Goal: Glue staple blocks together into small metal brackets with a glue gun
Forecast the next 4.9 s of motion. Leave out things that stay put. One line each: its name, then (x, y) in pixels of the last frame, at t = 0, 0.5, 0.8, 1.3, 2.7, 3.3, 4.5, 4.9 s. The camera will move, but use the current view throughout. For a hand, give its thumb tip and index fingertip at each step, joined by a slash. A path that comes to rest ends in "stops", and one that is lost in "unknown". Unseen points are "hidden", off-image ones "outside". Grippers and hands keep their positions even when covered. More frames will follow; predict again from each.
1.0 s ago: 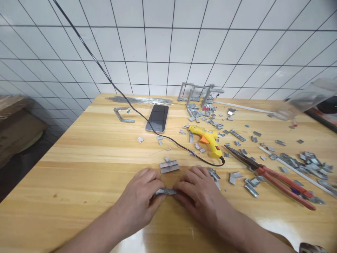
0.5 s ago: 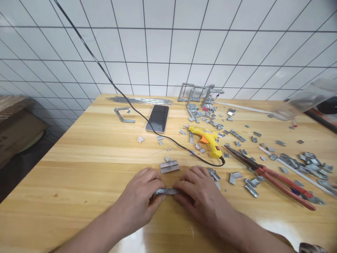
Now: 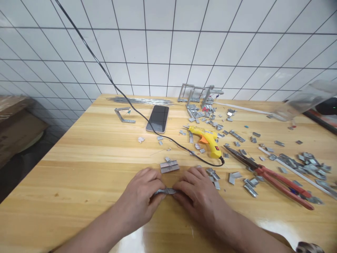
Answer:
left hand: (163, 190)/(166, 196) (162, 190)/(165, 196) (160, 193)/(168, 189) (159, 192)/(163, 196) (163, 194)/(166, 200) (163, 194)/(166, 201) (161, 196)/(169, 200) (162, 195)/(169, 199)
right hand: (173, 190)/(173, 194) (173, 190)/(172, 194) (174, 192)/(174, 194) (173, 191)/(172, 193) (172, 194)/(171, 198) (171, 194)/(169, 198) (177, 193)/(176, 198) (212, 151)/(213, 147)

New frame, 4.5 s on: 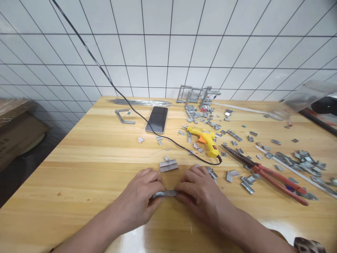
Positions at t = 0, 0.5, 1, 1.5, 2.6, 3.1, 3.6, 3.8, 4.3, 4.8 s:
yellow hot glue gun: (206, 139) (206, 139) (206, 138) (223, 159) (202, 182) stops
right hand: (176, 191)/(175, 196) (210, 150)/(211, 146) (207, 143)/(211, 135) (225, 173)/(225, 171) (210, 192)/(208, 190) (211, 191)/(213, 192) (211, 192)/(215, 193) (212, 191)/(214, 192) stops

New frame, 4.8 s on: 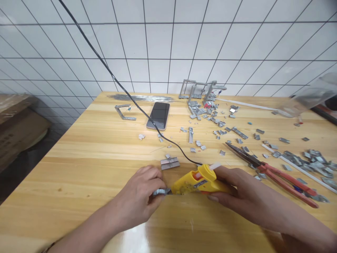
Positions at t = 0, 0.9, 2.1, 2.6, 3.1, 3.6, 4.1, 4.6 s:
yellow hot glue gun: (203, 181) (203, 181) (204, 181) (205, 180) (204, 181) (207, 178) (215, 154) (219, 139)
right hand: (212, 191)/(215, 192) (212, 190)/(216, 191) (210, 190)/(215, 192) (211, 189)/(215, 192) (211, 191)/(214, 192) (211, 190)/(209, 186) (217, 164)/(218, 169) (213, 149)/(220, 155)

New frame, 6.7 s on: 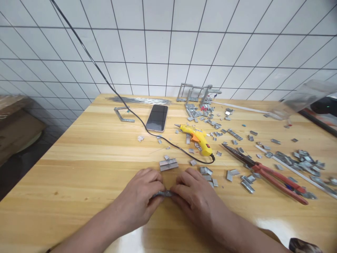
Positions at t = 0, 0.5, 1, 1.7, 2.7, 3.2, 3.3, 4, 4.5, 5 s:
left hand: (161, 193)/(167, 198) (161, 193)/(166, 200) (157, 196)/(164, 197) (159, 195)/(162, 201) (159, 192)/(162, 194) (157, 191)/(160, 195) (157, 191)/(160, 195) (160, 190)/(161, 196) (159, 191)/(162, 195) (156, 192)/(160, 196)
right hand: (172, 192)/(172, 197) (172, 191)/(171, 198) (175, 193)/(174, 197) (171, 194)/(172, 199) (178, 187)/(177, 190) (175, 188)/(176, 191) stops

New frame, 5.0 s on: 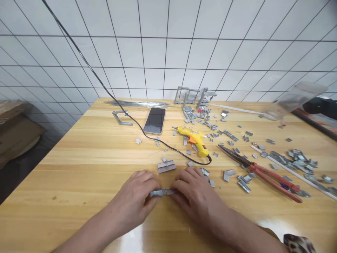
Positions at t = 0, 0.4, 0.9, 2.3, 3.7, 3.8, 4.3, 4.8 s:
gray strip of joined staple blocks: (162, 193) (162, 193) (158, 202) (162, 197) stops
left hand: (155, 194)/(158, 198) (154, 194)/(157, 199) (147, 201)/(151, 208) (156, 198)/(159, 202) (154, 200)/(160, 201) (155, 198)/(159, 203) (155, 198)/(159, 204) (157, 197)/(162, 203)
right hand: (172, 190)/(173, 195) (172, 193)/(172, 197) (169, 204)/(168, 206) (171, 196)/(169, 200) (174, 197)/(172, 199) (172, 196)/(172, 200) stops

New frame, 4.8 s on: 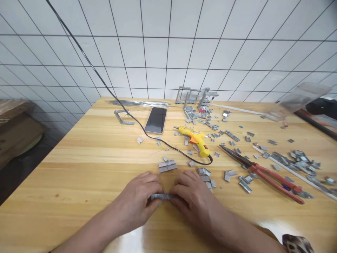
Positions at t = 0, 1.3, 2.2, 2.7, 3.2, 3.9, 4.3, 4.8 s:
left hand: (158, 196)/(162, 202) (162, 194)/(165, 196) (162, 192)/(168, 194) (161, 192)/(168, 196) (162, 192)/(168, 199) (164, 192)/(165, 201) (162, 193)/(167, 199) (156, 199)/(162, 196)
right hand: (172, 194)/(172, 200) (178, 192)/(176, 195) (175, 190)/(171, 191) (172, 189)/(169, 193) (174, 189)/(169, 193) (174, 190)/(169, 194) (172, 193)/(167, 194) (178, 192)/(176, 194)

